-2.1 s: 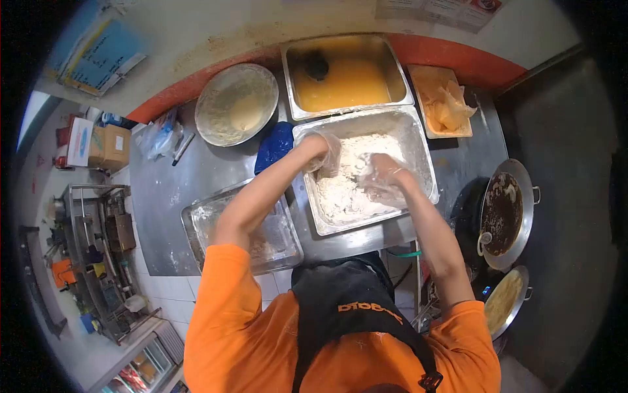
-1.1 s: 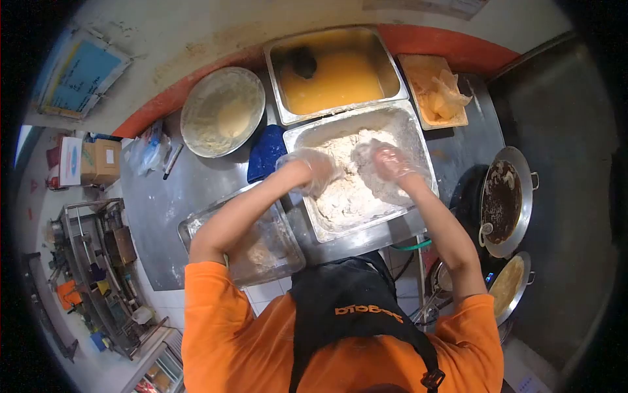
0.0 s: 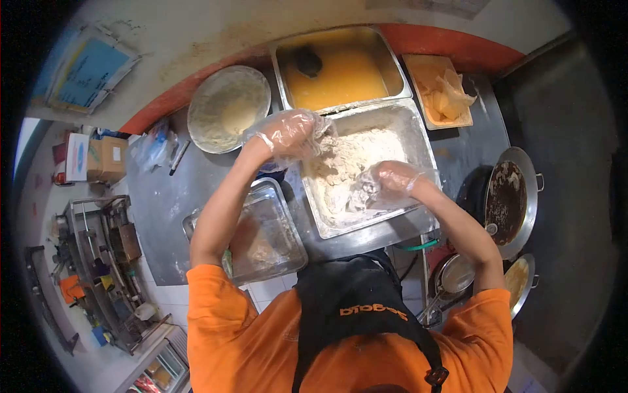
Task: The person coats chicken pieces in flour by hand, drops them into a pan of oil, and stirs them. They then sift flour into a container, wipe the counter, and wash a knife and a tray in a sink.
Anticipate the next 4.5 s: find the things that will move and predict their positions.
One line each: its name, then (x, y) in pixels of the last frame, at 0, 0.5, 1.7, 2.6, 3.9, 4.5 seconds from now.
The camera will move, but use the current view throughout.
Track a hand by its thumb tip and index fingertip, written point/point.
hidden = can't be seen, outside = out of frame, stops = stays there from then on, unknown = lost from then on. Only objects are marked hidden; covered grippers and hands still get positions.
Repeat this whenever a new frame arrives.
flour-coated chicken piece: (322, 140) (355, 117) (528, 281) hidden hidden hidden
flour-coated chicken piece: (361, 193) (404, 147) (520, 319) hidden hidden hidden
left hand: (310, 145)/(309, 128) (347, 124)/(359, 97) (534, 276)/(541, 264) (537, 286)/(546, 280) (330, 170)/(327, 166) (308, 141)/(315, 123)
right hand: (373, 184)/(372, 182) (418, 155)/(419, 136) (522, 317)/(521, 317) (562, 327)/(568, 322) (371, 159)/(381, 153) (342, 197)/(347, 192)

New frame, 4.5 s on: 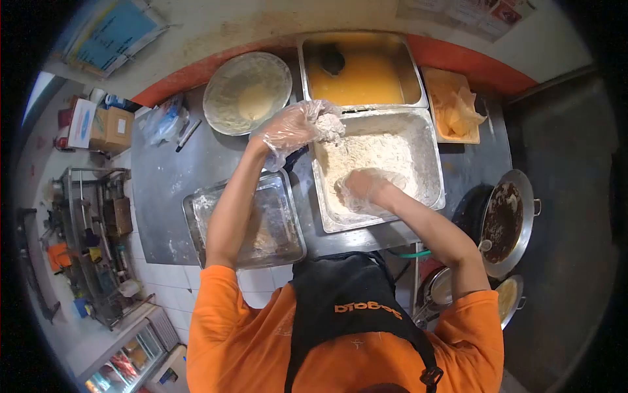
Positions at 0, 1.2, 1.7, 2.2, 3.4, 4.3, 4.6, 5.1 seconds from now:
left hand: (329, 134)/(337, 117) (337, 137)/(339, 116) (337, 134)/(338, 113) (333, 132)/(336, 115) (329, 127)/(338, 115) (332, 126)/(338, 114) (330, 126)/(336, 115) (337, 167)/(335, 162)
right hand: (350, 194)/(354, 190) (377, 145)/(389, 138) (383, 183)/(386, 174) (365, 161)/(369, 157) (370, 158)/(374, 143) (370, 191)/(377, 186) (345, 180)/(345, 162) (374, 178)/(378, 170)

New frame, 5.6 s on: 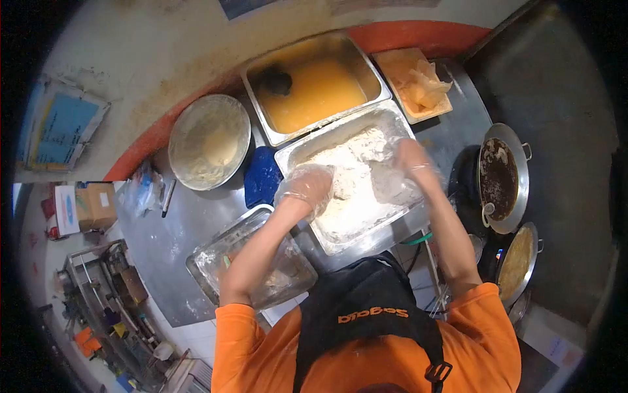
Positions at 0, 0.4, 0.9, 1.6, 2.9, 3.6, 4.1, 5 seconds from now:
flour-coated chicken piece: (314, 175) (320, 185) (335, 181) (547, 258) hidden hidden hidden hidden
flour-coated chicken piece: hidden hidden (375, 150) (543, 271) hidden hidden hidden hidden
round metal sieve with handle: hidden hidden hidden hidden hidden hidden (223, 330) (244, 301)
left hand: (325, 184)/(321, 182) (317, 191)/(313, 172) (321, 188)/(328, 174) (555, 252)/(556, 245) (480, 296)/(483, 287) (266, 357)/(256, 353) (257, 328)/(252, 319) (265, 321)/(264, 321)
right hand: (397, 157)/(399, 153) (366, 171)/(366, 167) (378, 152)/(384, 147) (542, 272)/(542, 269) (496, 307)/(496, 301) (374, 172)/(365, 156) (304, 308)/(290, 295) (302, 283)/(297, 277)

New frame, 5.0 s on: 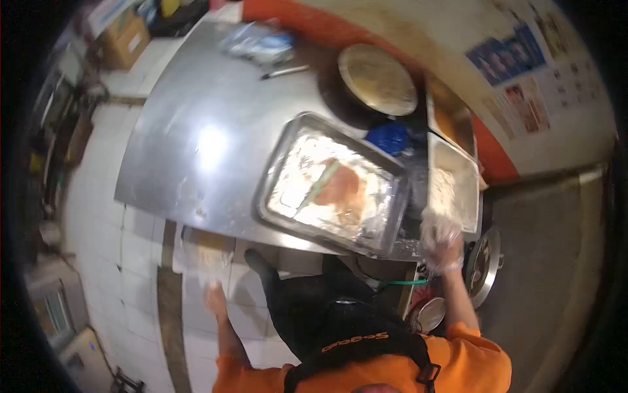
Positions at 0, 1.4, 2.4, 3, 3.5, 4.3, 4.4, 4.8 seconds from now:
round metal sieve with handle: (207, 246) (436, 135) (418, 134) (413, 135) (403, 140) (398, 134) (400, 133) (406, 133)
left hand: (218, 284)/(214, 283) (437, 211)/(432, 204) (430, 215)/(422, 213) (433, 212)/(424, 209) (427, 216)/(419, 216) (427, 206)/(421, 215) (430, 210)/(421, 209) (431, 205)/(427, 216)
right hand: (430, 227)/(431, 219) (428, 190)/(421, 182) (443, 216)/(445, 217) (430, 190)/(429, 193) (444, 208)/(443, 203) (433, 172)/(435, 156) (426, 177)/(424, 159) (432, 182)/(418, 192)

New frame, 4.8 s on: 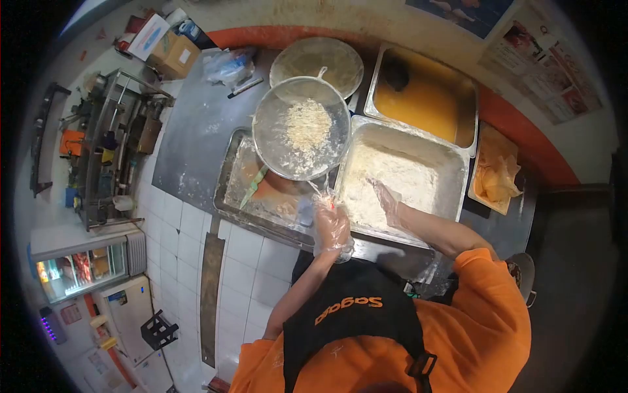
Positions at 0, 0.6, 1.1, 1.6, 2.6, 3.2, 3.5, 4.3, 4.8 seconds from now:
round metal sieve with handle: (301, 129) (388, 165) (384, 155) (380, 152) (380, 155) (383, 159) (380, 158) (382, 160) (388, 170)
left hand: (342, 206)/(337, 218) (346, 245)/(347, 235) (346, 238)/(349, 220) (346, 231)/(346, 209) (344, 239)/(343, 231) (348, 236)/(352, 215) (345, 235)/(350, 212) (349, 244)/(353, 229) (343, 256)/(344, 232)
right hand: (366, 179)/(349, 189) (456, 169)/(429, 164) (402, 213)/(395, 213) (370, 181)/(365, 177) (451, 184)/(436, 180) (394, 208)/(389, 211) (367, 176)/(362, 180) (388, 188)/(380, 192) (437, 165)/(423, 159)

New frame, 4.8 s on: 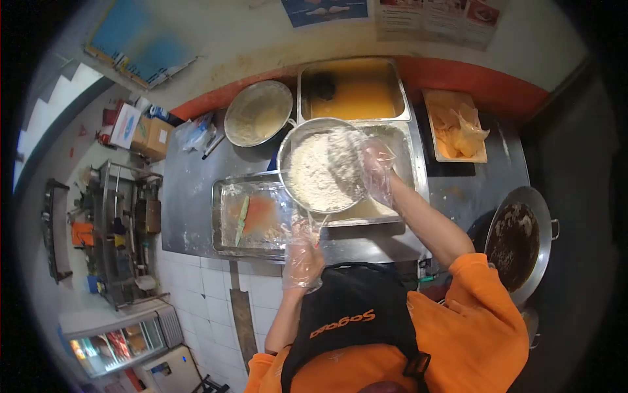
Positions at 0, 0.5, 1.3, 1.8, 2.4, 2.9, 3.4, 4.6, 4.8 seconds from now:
round metal sieve with handle: (325, 165) (348, 171) (363, 161) (359, 178) (382, 168) (365, 172) (372, 173) (335, 173) (333, 173)
left hand: (314, 250)/(307, 230) (311, 243)/(310, 218) (297, 204)/(299, 180) (209, 103)/(206, 87) outside outside outside (297, 157)/(293, 145) (303, 158)/(296, 136)
right hand: (362, 141)/(351, 143) (338, 222)/(330, 237) (381, 204)/(376, 206) (378, 218)/(378, 218) (390, 216)/(395, 219) (377, 218)/(383, 226) (381, 214)/(384, 220) (357, 194)/(375, 195) (322, 182)/(339, 167)

